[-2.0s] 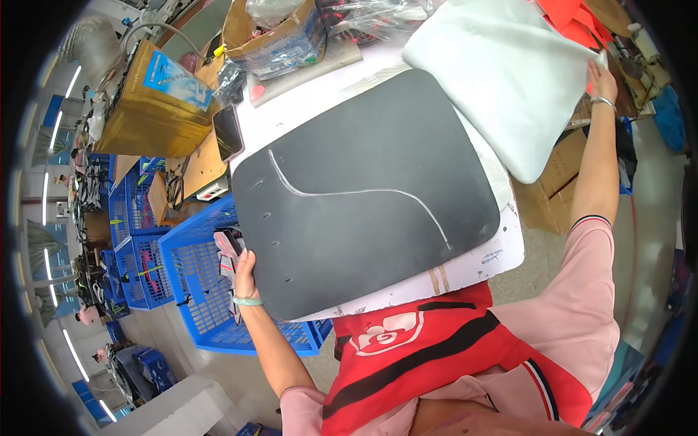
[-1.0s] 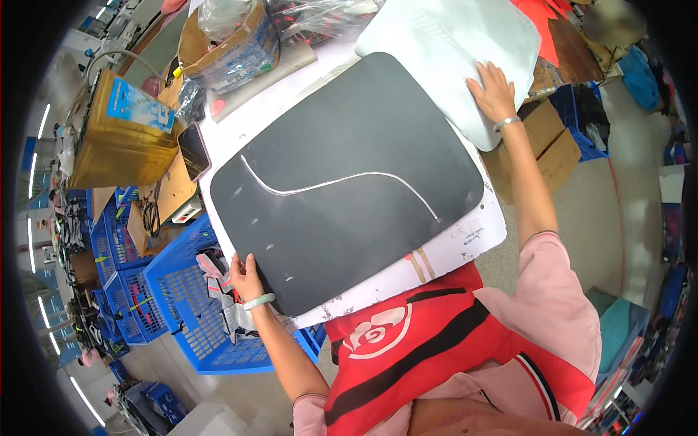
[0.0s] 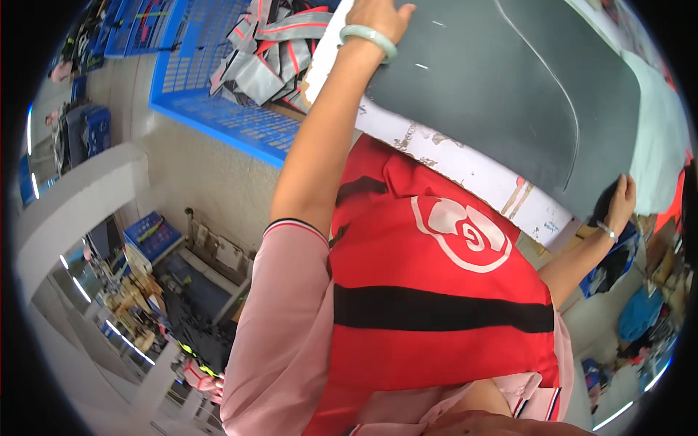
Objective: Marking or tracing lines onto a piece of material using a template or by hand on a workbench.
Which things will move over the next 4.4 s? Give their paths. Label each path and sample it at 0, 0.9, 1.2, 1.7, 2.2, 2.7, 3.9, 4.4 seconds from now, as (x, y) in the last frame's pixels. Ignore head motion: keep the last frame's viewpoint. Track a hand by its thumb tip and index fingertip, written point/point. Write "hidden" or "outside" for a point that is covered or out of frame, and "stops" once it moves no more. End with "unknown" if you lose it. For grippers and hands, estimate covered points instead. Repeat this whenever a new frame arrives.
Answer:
dark gray template with curved slot: (523, 82) (526, 72) (522, 66) (522, 76) (516, 84) (517, 78) (517, 67) (517, 67)
left hand: (412, 7)/outside (400, 8)/outside (398, 7)/outside (396, 6)/outside (393, 1)/outside (391, 1)/outside (422, 9)/outside (428, 19)/outside
right hand: (624, 177)/(626, 174) (622, 170)/(623, 164) (623, 163)/(623, 158) (618, 161)/(621, 156) (620, 158)/(622, 156) (618, 157)/(621, 156) (554, 137)/(548, 131) outside

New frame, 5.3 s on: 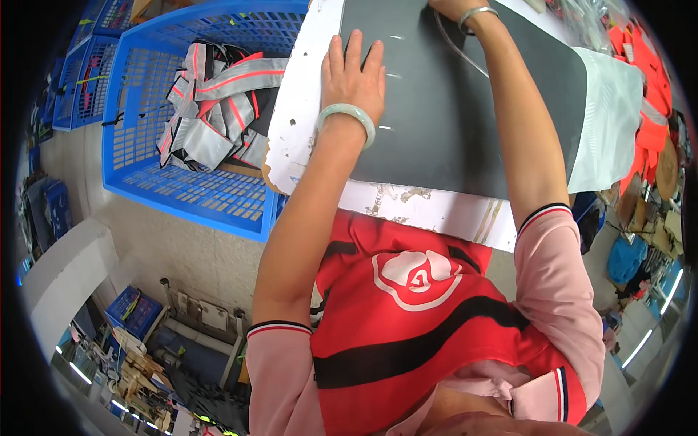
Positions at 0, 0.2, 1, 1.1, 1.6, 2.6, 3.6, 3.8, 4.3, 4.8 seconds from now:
dark gray template with curved slot: (464, 87) (464, 87) (464, 87) (464, 87) (464, 87) (494, 89) (541, 111) (523, 80) (505, 53) (462, 82)
pale patterned fabric sheet: hidden hidden hidden hidden hidden hidden (446, 112) (425, 115) (505, 162) (576, 112)
left hand: (377, 70)/(375, 44) (376, 67)/(374, 42) (363, 64)/(365, 39) (360, 65)/(361, 41) (358, 58)/(358, 35) (350, 40)/(341, 22) outside outside outside (289, 88)/(295, 68)
right hand: outside/(445, 3) (460, 40)/(467, 40) (536, 175)/(537, 178) (531, 187)/(532, 191) (489, 210)/(493, 214) (512, 191)/(517, 204) (384, 119)/(386, 118) (406, 94)/(402, 92) (571, 95)/(564, 87) (637, 163)/(634, 161)

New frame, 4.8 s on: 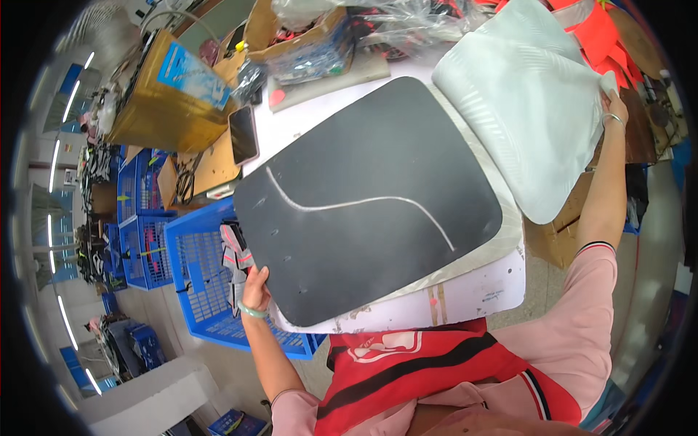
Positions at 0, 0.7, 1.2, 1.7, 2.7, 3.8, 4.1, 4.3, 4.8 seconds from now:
dark gray template with curved slot: (369, 202) (366, 203) (363, 206) (366, 200) (396, 178) (391, 195) (395, 198) (383, 210) (383, 214)
left hand: (265, 271)/(266, 254) (262, 269)/(265, 256) (262, 271)/(264, 258) (277, 259)/(261, 249) (291, 241)/(276, 234) (289, 244)/(281, 235) (287, 234)/(275, 229) (283, 238)/(269, 233) (281, 238)/(269, 232)
right hand: (609, 84)/(607, 85) (592, 85)/(593, 80) (520, 93)/(529, 73) (497, 169)/(499, 165) (531, 143)/(533, 140) (525, 166)/(528, 162) (523, 163)/(528, 157) (514, 168)/(518, 161) (512, 171)/(517, 164)

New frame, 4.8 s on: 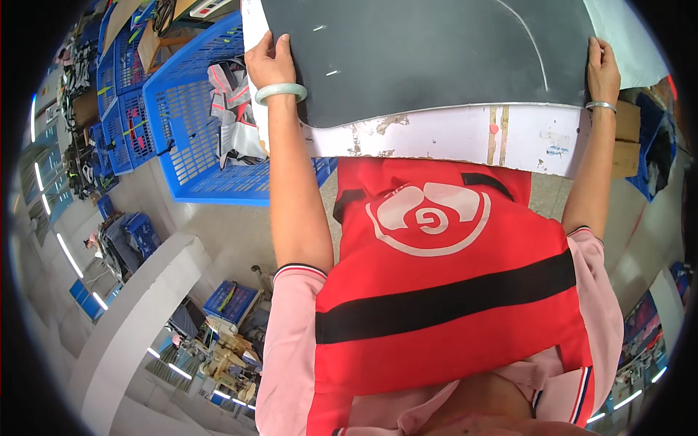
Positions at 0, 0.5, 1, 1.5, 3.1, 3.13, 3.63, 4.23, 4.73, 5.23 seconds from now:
small white marking chalk: hidden hidden hidden hidden (502, 44) (494, 38) outside hidden hidden outside
left hand: (288, 36)/(272, 33) (281, 38)/(263, 38) (283, 37)/(263, 37) (283, 36)/(264, 36) (319, 22)/(296, 9) (319, 22)/(297, 9) (328, 25)/(308, 4) (336, 20)/outside (335, 22)/(312, 0) (330, 23)/(309, 2)
right hand: (592, 39)/(594, 39) (590, 41)/(594, 47) (591, 45)/(595, 51) (593, 47)/(596, 53) (507, 44)/(492, 35) (502, 36)/(486, 28) outside outside outside outside

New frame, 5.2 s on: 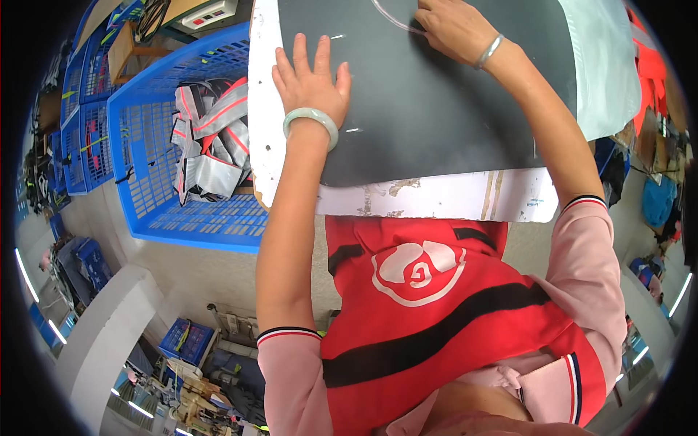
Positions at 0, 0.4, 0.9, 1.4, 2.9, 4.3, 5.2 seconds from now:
dark gray template with curved slot: (431, 71) (431, 71) (431, 71) (431, 71) (434, 79) (511, 76) (466, 66)
pale patterned fabric sheet: hidden hidden hidden hidden hidden (378, 135) (397, 158)
small white marking chalk: (424, 33) (491, 61) (523, 99) (531, 151) hidden hidden hidden
right hand: (427, 29)/(433, 28) (495, 60)/(493, 50) (531, 100)/(536, 101) (536, 154)/(540, 160) (559, 143)/(570, 135) (362, 139)/(367, 126) (393, 110)/(395, 107)

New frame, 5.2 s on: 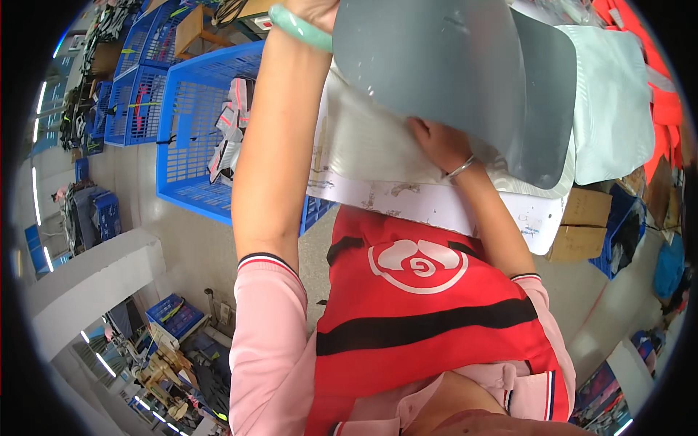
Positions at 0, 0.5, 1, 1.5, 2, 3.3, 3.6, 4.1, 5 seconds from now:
dark gray template with curved slot: (469, 82) (490, 67) (418, 66) (438, 102) (432, 107) (474, 113) (472, 108) (472, 102) (467, 105)
pale patterned fabric sheet: (398, 136) (426, 124) (612, 82) (596, 116) (616, 110) (591, 115) stops
left hand: outside outside (267, 68)/(288, 50) (311, 97)/(314, 83) (310, 100)/(298, 81) (358, 75)/(345, 63) (352, 80)/(335, 61) (348, 77)/(335, 61) (350, 81)/(340, 69)
right hand: (414, 121)/(416, 119) (438, 111)/(439, 107) (619, 90)/(618, 93) (665, 155)/(661, 155) (623, 132)/(633, 133) (592, 110)/(605, 113) (589, 120)/(601, 123) (584, 118)/(597, 122) (581, 122)/(593, 123)

